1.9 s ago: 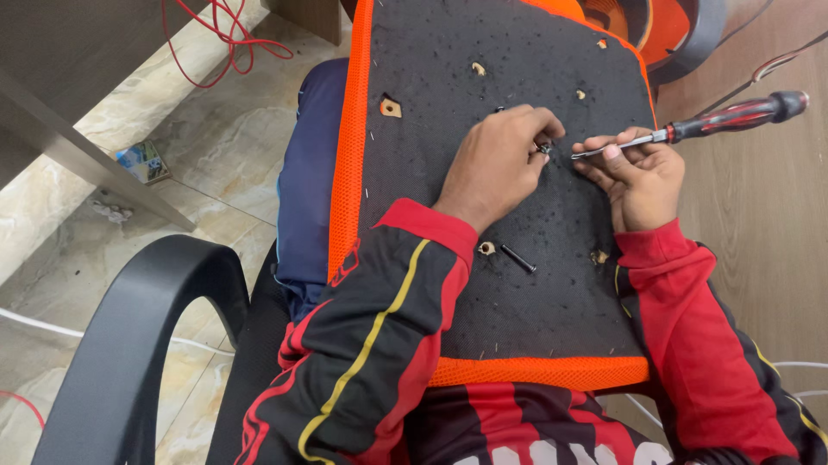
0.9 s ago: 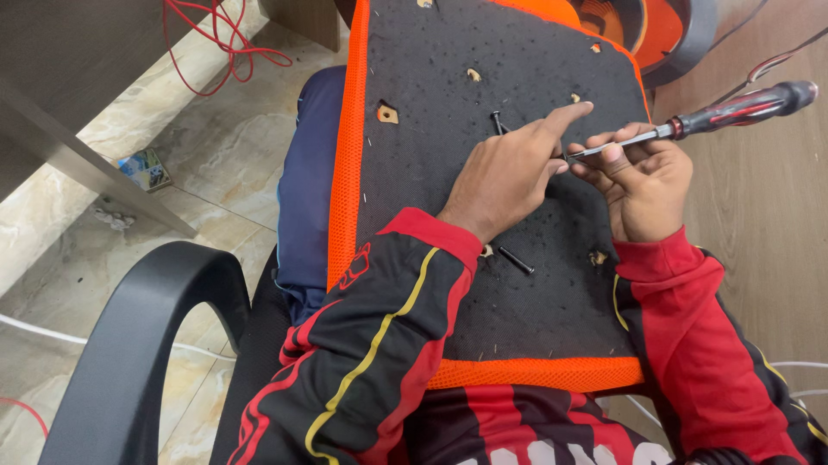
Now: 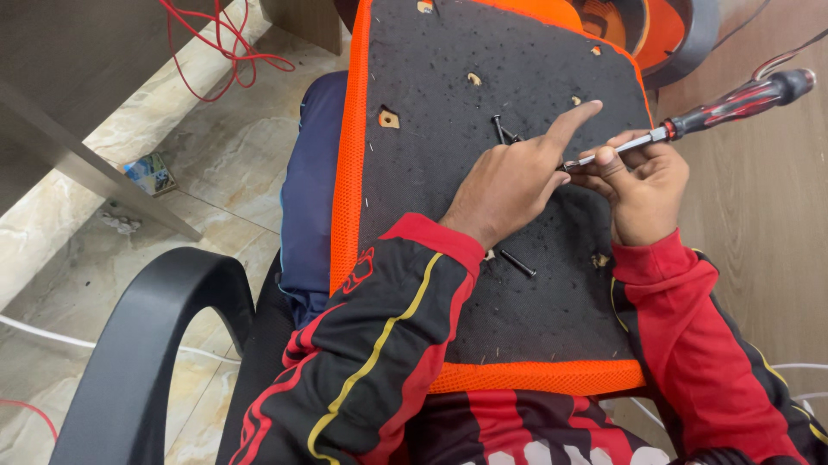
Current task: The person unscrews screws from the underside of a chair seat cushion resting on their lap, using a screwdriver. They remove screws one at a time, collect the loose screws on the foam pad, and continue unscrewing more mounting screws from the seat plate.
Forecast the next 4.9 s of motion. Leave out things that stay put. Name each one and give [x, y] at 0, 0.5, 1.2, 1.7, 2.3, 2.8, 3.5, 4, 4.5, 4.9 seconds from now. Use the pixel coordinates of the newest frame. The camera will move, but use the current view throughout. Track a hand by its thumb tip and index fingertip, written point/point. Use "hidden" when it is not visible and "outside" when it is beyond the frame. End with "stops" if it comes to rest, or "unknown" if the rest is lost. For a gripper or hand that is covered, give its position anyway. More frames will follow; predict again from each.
red and black screwdriver: [683, 125] [682, 124] [720, 115] [793, 116] [792, 118] [776, 106] [764, 92] stops
black screw: [567, 167] [563, 168] [578, 165] [648, 137] [659, 159] stops
left hand: [568, 176]/[588, 100] [565, 177]/[580, 117] [563, 178]/[574, 130] [548, 199]/[543, 144] stops
right hand: [605, 148]/[614, 140] [603, 147]/[609, 143] [638, 136]/[648, 131] [714, 122]/[728, 118] [712, 140]/[727, 134] [701, 128]/[704, 127] [711, 117]/[712, 108] [709, 120]/[723, 108] [705, 115]/[712, 110] [697, 118]/[717, 116]

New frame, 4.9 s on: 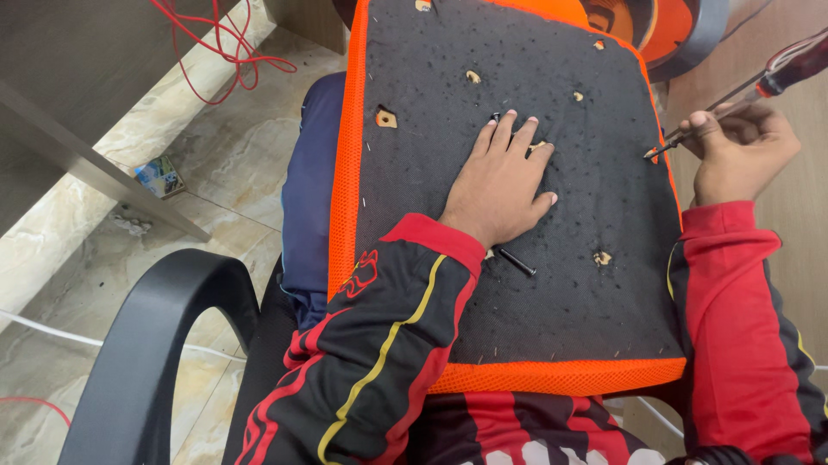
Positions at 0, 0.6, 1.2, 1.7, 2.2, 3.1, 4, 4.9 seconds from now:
red and black screwdriver: [770, 85] [780, 89] [772, 90] [770, 87] [756, 79] [755, 79] [752, 89] [757, 84]
right hand: [703, 111]/[724, 107] [714, 130]/[720, 117] [707, 109]/[725, 109] [709, 117]/[716, 101] [697, 122]/[709, 108] [704, 119]/[707, 103] [694, 122]/[703, 115] [697, 123]/[694, 116]

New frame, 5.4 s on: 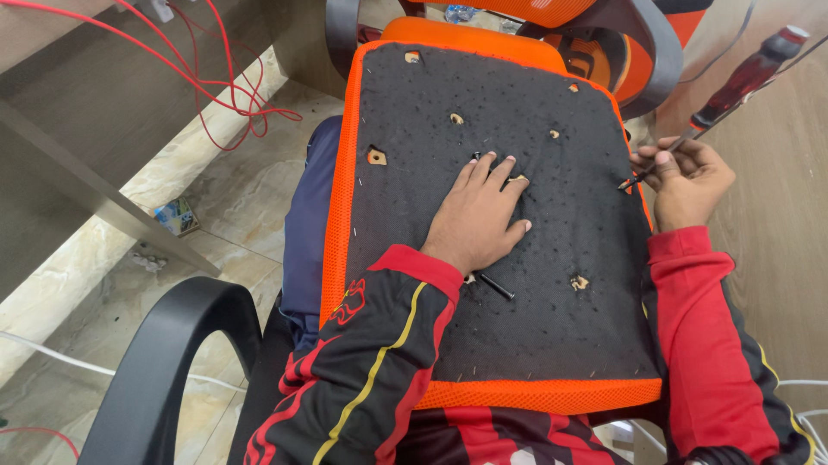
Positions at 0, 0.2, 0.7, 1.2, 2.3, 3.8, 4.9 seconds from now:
red and black screwdriver: [705, 118] [714, 119] [722, 125] [716, 125] [721, 128] [713, 120] [716, 121]
left hand: [525, 225]/[521, 176] [525, 226]/[520, 176] [525, 226]/[521, 178] [524, 223]/[520, 178] [517, 217]/[519, 179] [508, 202]/[508, 170] [511, 202]/[508, 171]
right hand: [662, 151]/[664, 142] [662, 147]/[672, 143] [670, 143]/[667, 144] [660, 155]/[658, 158] [670, 152]/[668, 138] stops

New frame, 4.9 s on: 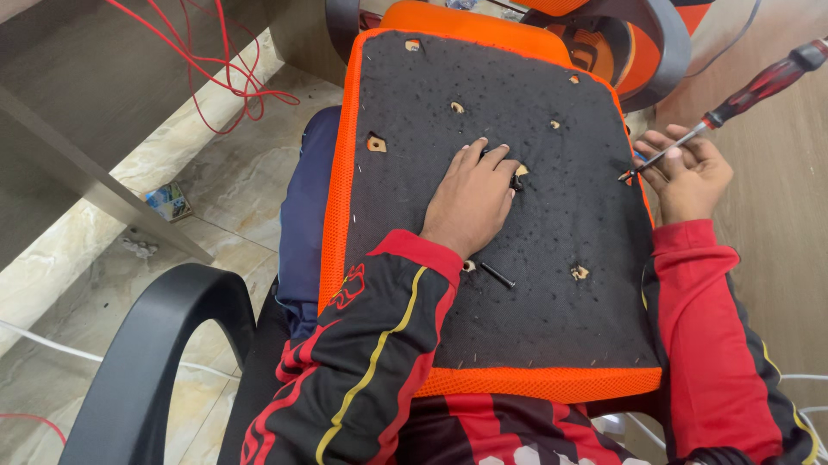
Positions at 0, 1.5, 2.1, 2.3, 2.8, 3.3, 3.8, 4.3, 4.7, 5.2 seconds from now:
right hand: [672, 150]/[671, 135] [666, 144]/[668, 137] [661, 147]/[666, 138] [663, 145]/[668, 138] [662, 148]/[667, 141] [666, 146]/[664, 140] [660, 146]/[663, 140] [653, 149]/[659, 147] [660, 147]/[671, 149] [665, 145]/[671, 141]

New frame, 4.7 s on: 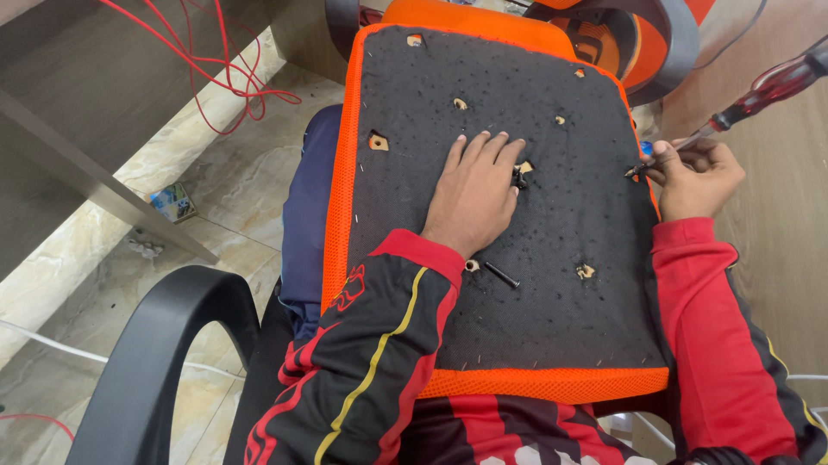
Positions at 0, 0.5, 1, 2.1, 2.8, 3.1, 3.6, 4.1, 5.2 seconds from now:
red and black screwdriver: [724, 119] [727, 115] [709, 111] [714, 112] [722, 116] [714, 112] [710, 110] [717, 115] [709, 112]
left hand: [515, 188]/[517, 139] [478, 146]/[406, 99] [485, 155]/[424, 98] [511, 192]/[496, 137] [533, 201]/[508, 145] [534, 199]/[508, 144] [532, 197]/[507, 148] [527, 201]/[509, 149] [516, 201]/[508, 149]
right hand: [666, 139]/[678, 141] [671, 137]/[677, 133] [661, 143]/[667, 133] [664, 142]/[671, 136] [672, 139]/[674, 128] [660, 141]/[667, 138] [663, 139]/[667, 128] [667, 142]/[672, 127] [665, 139]/[670, 133]

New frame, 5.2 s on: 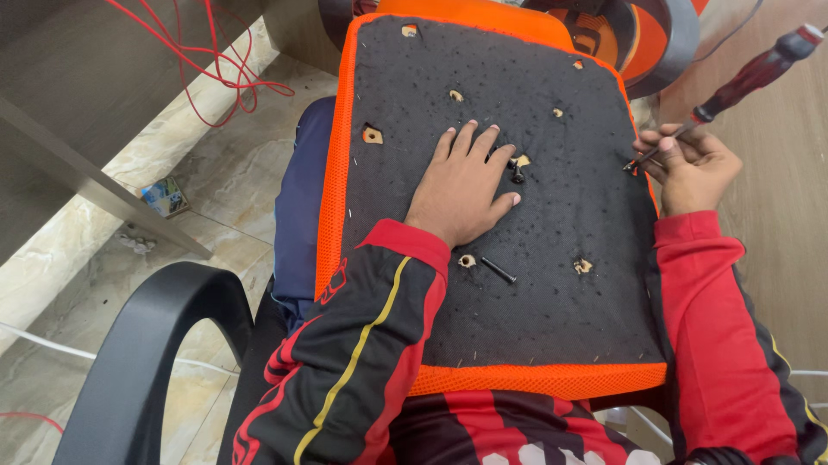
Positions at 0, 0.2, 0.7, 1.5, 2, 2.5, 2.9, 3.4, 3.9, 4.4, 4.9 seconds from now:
red and black screwdriver: [708, 110] [714, 116] [719, 117] [711, 113] [711, 116] [717, 116] [705, 112] [744, 99] [650, 147] [665, 145] [673, 130]
black screw: [517, 176] [517, 176] [517, 176] [517, 176] [517, 176] [517, 176] [517, 176] [517, 176] [529, 177] [546, 167] [548, 167]
right hand: [664, 137]/[668, 130] [670, 133]/[672, 132] [668, 138]/[675, 133] [662, 142]/[666, 136] [665, 141]/[665, 135] [661, 138]/[666, 140] [657, 144]/[655, 140] [662, 120]/[667, 118] [573, 160]/[579, 156] [586, 158]/[594, 150] [590, 154]/[597, 139]

